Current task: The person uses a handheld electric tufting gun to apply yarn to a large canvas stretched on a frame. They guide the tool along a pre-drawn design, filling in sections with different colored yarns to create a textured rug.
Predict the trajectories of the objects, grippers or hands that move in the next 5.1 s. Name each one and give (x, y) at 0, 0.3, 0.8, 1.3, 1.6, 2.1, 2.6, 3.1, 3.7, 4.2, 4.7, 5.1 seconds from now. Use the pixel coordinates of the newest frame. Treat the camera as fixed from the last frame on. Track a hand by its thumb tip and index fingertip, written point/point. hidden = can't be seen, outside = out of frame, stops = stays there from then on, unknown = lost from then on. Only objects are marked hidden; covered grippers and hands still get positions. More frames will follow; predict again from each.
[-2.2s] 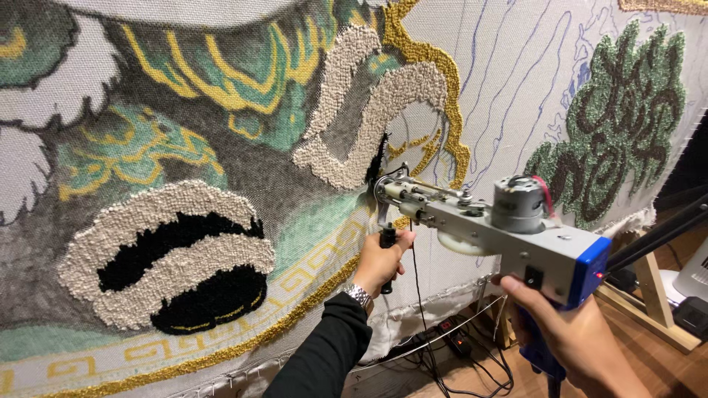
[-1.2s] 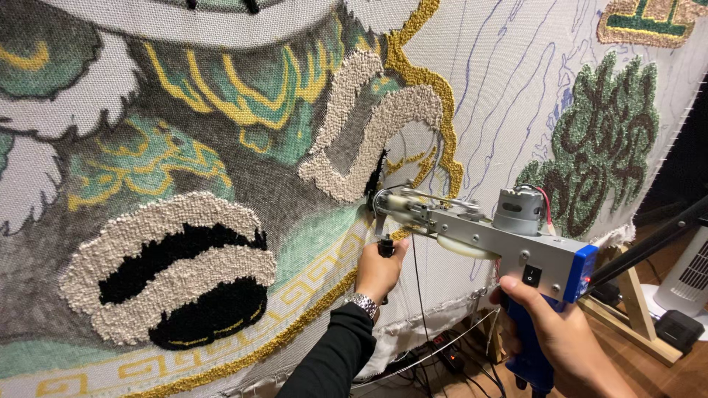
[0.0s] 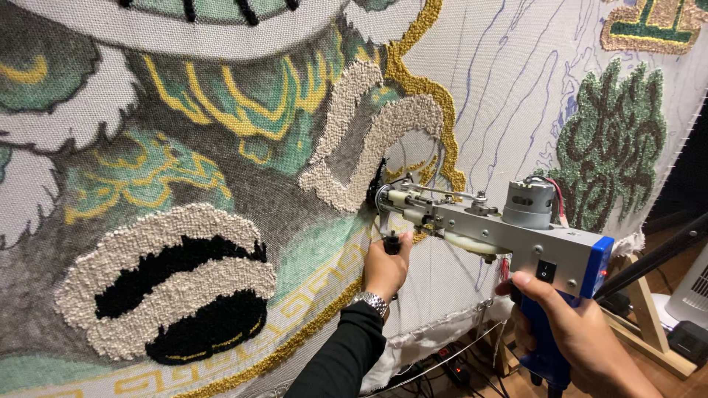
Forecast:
silver and blue tufting gun: (513, 235) (509, 236) (512, 228) (514, 224) (513, 222) (525, 222) (595, 238) (594, 248) (568, 251) (562, 251) (559, 250) (548, 249)
left hand: (409, 235)/(404, 242) (409, 234)/(403, 240) (407, 230)/(405, 235) (410, 224)/(401, 236) (409, 221)/(403, 232) (422, 222)/(419, 223) (463, 240)/(471, 244) (469, 258)/(471, 257) (449, 274)/(457, 277) (446, 277)/(452, 282) (442, 272)/(445, 279) (441, 259)/(436, 265)
right hand: (521, 278)/(511, 300) (516, 279)/(509, 300) (522, 271)/(515, 290) (525, 266)/(514, 287) (524, 265)/(515, 284) (538, 264)/(537, 299) (631, 281)/(581, 281) (631, 290)/(583, 298) (604, 289)/(574, 313) (597, 288)/(571, 310) (591, 284)/(574, 314) (580, 284)/(560, 311)

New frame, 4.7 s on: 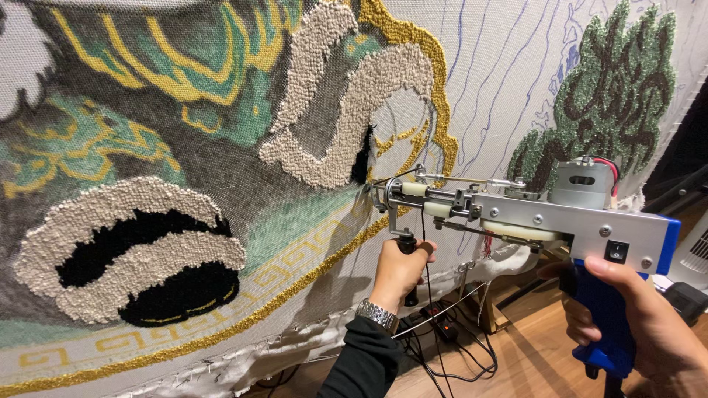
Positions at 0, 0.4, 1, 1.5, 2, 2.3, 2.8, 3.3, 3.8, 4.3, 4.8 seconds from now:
silver and blue tufting gun: (556, 220) (544, 219) (506, 230) (506, 222) (509, 220) (509, 216) (512, 207) (520, 199) (521, 190) (527, 179) (533, 170)
left hand: (429, 243)/(432, 251) (427, 230)/(423, 235) (411, 236)/(404, 227) (403, 222)/(408, 221) (402, 217)/(403, 225) (402, 215)/(404, 225) (401, 207)/(402, 221) (402, 199)/(402, 206) (400, 192)/(400, 201) (401, 182)/(401, 195) (401, 174)/(401, 186)
right hand: (589, 258)/(567, 289) (576, 257)/(552, 286) (516, 277)/(513, 287) (512, 266)/(502, 286) (513, 263)/(502, 284) (512, 260)/(500, 282) (518, 249)/(500, 273) (524, 242)/(514, 269) (525, 231)/(513, 260) (531, 221)/(517, 252) (540, 210)/(514, 241)

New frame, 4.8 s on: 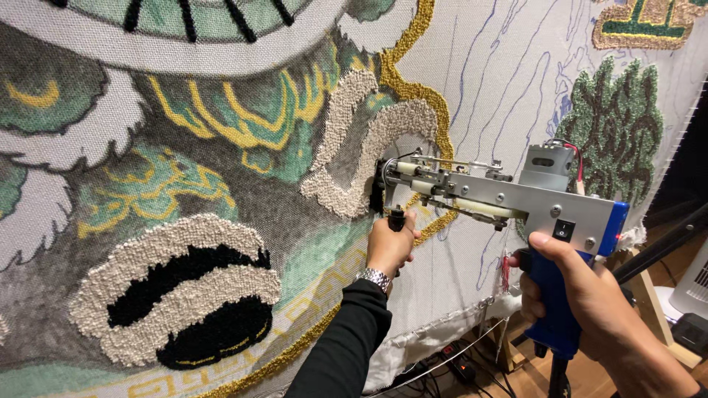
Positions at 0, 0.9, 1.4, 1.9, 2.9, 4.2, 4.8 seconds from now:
silver and blue tufting gun: (529, 205) (533, 197) (533, 195) (535, 196) (601, 247) (503, 185) (514, 191)
left hand: (414, 211)/(413, 221) (414, 208)/(412, 216) (415, 201)/(415, 219) (419, 204)/(417, 208) (475, 256)/(477, 253) (391, 230)/(401, 229) (388, 226)/(399, 227)
right hand: (540, 238)/(520, 266) (537, 232)/(510, 260) (540, 230)/(510, 258) (544, 234)/(521, 262) (653, 289)/(596, 300) (627, 383)/outside (545, 125)/(549, 128)

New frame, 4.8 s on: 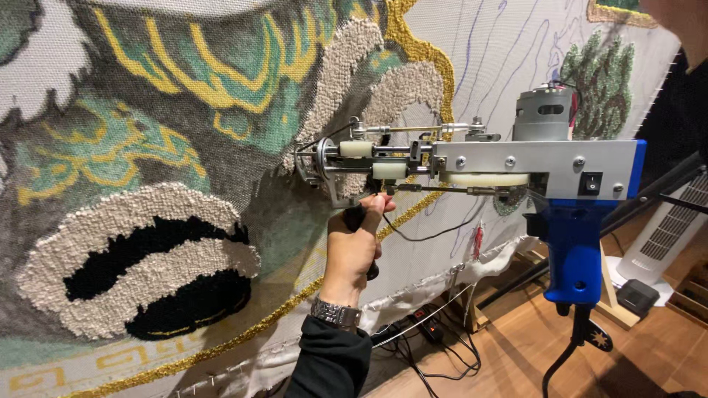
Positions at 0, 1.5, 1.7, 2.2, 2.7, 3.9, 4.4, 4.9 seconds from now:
silver and blue tufting gun: (520, 166) (550, 235) (554, 235) (557, 241) (564, 241) (565, 238) (556, 239) (555, 237)
left hand: (379, 200)/(390, 200) (430, 232)/(434, 231) (434, 246)/(441, 246) (448, 252)/(449, 261) (452, 253)/(450, 254) (365, 183)/(349, 192) (369, 191)/(350, 192) (397, 230)/(380, 236)
right hand: (547, 98)/(549, 102) (617, 256)/(547, 281) (609, 261)/(551, 283) (605, 268)/(559, 286) (606, 269)/(569, 286) (617, 266)/(574, 277) (605, 265)/(566, 280) (601, 260)/(568, 278)

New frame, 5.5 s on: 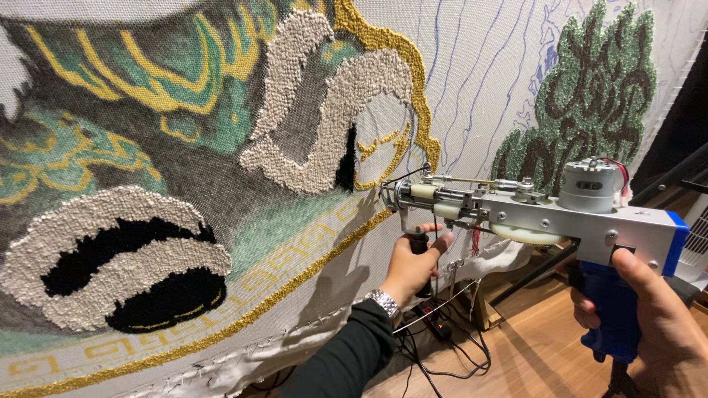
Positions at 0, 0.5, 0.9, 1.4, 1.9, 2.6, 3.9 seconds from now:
silver and blue tufting gun: (564, 223) (564, 222) (563, 223) (557, 222) (557, 221) (546, 220) (503, 205)
left hand: (449, 238)/(442, 230) (442, 237)/(442, 237) (434, 237)/(434, 240) (430, 238)/(430, 241) (430, 239)/(433, 243) (424, 237)/(430, 237) (406, 220)/(403, 228)
right hand: (614, 252)/(577, 264) (621, 250)/(576, 269) (614, 251)/(573, 267) (608, 251)/(572, 270) (608, 249)/(572, 270) (594, 246)/(558, 267) (552, 215)/(524, 172)

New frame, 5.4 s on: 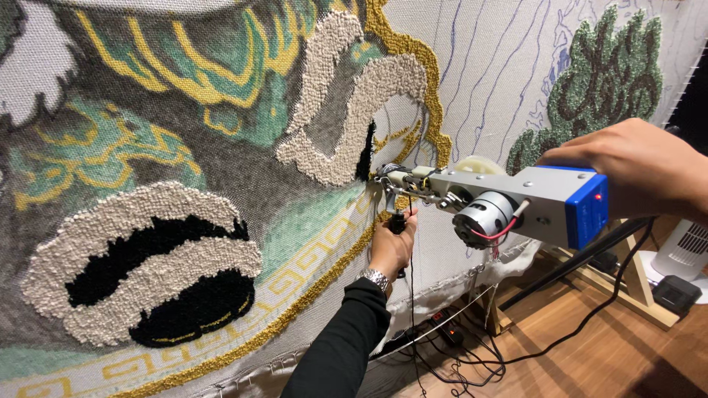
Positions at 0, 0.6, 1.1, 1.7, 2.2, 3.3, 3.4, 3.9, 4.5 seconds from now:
silver and blue tufting gun: (509, 199) (507, 197) (513, 195) (510, 191) (513, 193) (509, 191) (509, 191) (509, 192) (566, 221)
left hand: (415, 217)/(417, 212) (411, 221)/(415, 213) (394, 220)/(407, 213) (389, 224)/(405, 214) (408, 223)/(408, 216) (405, 222)/(404, 215) (405, 221)/(406, 215) (402, 221)/(404, 220) (451, 243)/(450, 241)
right hand: (570, 196)/(541, 157) (574, 208)/(538, 158) (565, 223)/(547, 176) (563, 213)/(546, 173) (557, 226)/(551, 200) (541, 234)/(529, 198) (540, 235)/(529, 203) (537, 239)/(534, 210) (600, 274)/(598, 269)

